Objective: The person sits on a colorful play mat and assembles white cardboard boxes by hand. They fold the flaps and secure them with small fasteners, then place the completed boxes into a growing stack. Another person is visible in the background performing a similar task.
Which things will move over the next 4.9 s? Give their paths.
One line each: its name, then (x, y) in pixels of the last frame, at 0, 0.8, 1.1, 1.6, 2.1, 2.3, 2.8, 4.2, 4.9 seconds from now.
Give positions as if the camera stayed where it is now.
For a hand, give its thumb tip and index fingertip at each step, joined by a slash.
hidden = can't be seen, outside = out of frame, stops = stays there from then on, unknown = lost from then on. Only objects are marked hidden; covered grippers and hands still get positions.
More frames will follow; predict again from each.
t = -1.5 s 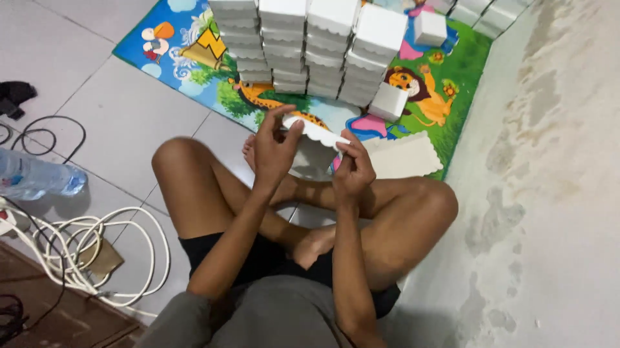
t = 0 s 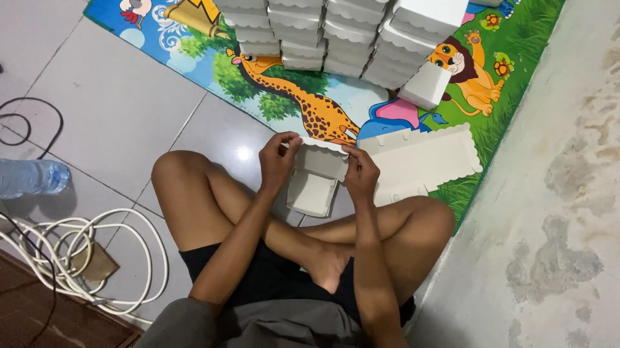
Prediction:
white cardboard box with scalloped lid: (316, 174) (316, 172) (305, 171) (295, 171) stops
left hand: (299, 138)/(297, 135) (316, 154)/(302, 164) (330, 162)/(331, 157) (319, 156)/(321, 152) (325, 160)/(326, 156) (326, 160)/(328, 155) (326, 161)/(328, 156) (325, 162)/(325, 160) (321, 158)/(326, 153)
right hand: (354, 153)/(343, 148) (348, 155)/(340, 150) (338, 158)/(338, 150) (331, 159)/(330, 161) stops

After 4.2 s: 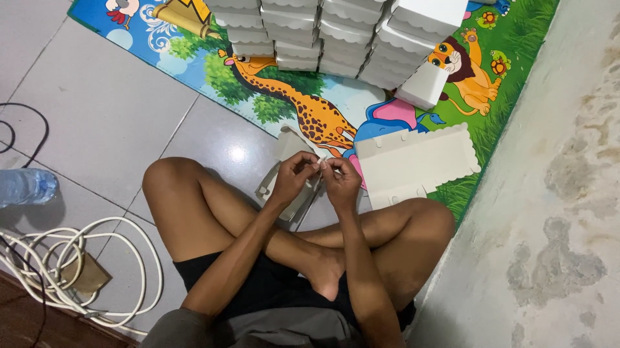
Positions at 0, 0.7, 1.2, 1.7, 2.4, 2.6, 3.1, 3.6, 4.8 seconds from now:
white cardboard box with scalloped lid: (289, 172) (289, 171) (292, 175) (295, 182) (294, 163) (311, 159) (315, 128) (307, 129) (306, 129)
left hand: (317, 164)/(317, 163) (313, 160)/(318, 155) (318, 165)/(321, 162) (320, 169)/(322, 168) (325, 178)/(328, 175) (321, 194)/(327, 199) (323, 177)/(323, 165) (312, 164)/(312, 159) (316, 162)/(313, 162)
right hand: (324, 162)/(325, 164) (328, 161)/(325, 164) (328, 168)/(328, 165) (328, 171)/(329, 163) (347, 166)/(343, 155) (354, 158)/(359, 145) (330, 161)/(330, 157) (322, 170)/(330, 162) (321, 170)/(328, 159)

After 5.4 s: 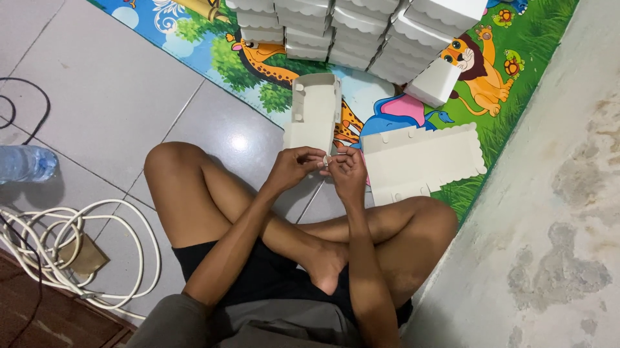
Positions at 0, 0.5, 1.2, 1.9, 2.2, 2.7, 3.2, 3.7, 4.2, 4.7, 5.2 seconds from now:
white cardboard box with scalloped lid: (313, 118) (314, 119) (313, 117) (315, 119) (314, 118) (315, 118) (314, 119) (295, 125) (286, 175) (302, 169) (323, 156)
left hand: (323, 164)/(325, 153) (319, 160)/(321, 146) (316, 161)/(318, 148) (319, 162)/(320, 138) (323, 163)/(321, 144) (323, 163)/(320, 150) (320, 165)/(321, 157) (321, 166)/(317, 156) (326, 172)/(337, 169) (284, 139)/(276, 135) (294, 145)/(307, 137)
right hand: (329, 160)/(337, 151) (329, 158)/(339, 150) (326, 158)/(336, 149) (327, 159)/(338, 149) (327, 160)/(337, 149) (325, 162)/(332, 151) (325, 163)/(331, 152) (319, 169)/(324, 156) (322, 184)/(321, 167) (322, 174)/(327, 155) (357, 158)/(347, 140)

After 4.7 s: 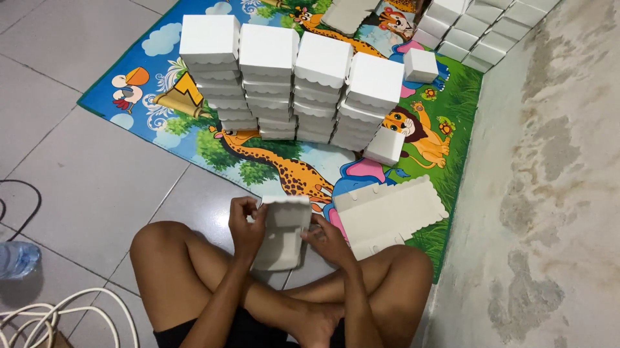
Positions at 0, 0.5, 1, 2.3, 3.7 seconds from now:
white cardboard box with scalloped lid: (281, 230) (299, 216) (297, 216) (301, 213) (391, 139)
left hand: (262, 205)/(254, 203) (272, 210)/(282, 201) (274, 209)/(276, 208) (284, 219)/(280, 219) (294, 221)/(297, 220)
right hand: (300, 233)/(303, 215) (329, 215)/(318, 200) (313, 215)/(320, 201) (313, 211)/(322, 204) (404, 142)/(409, 148)

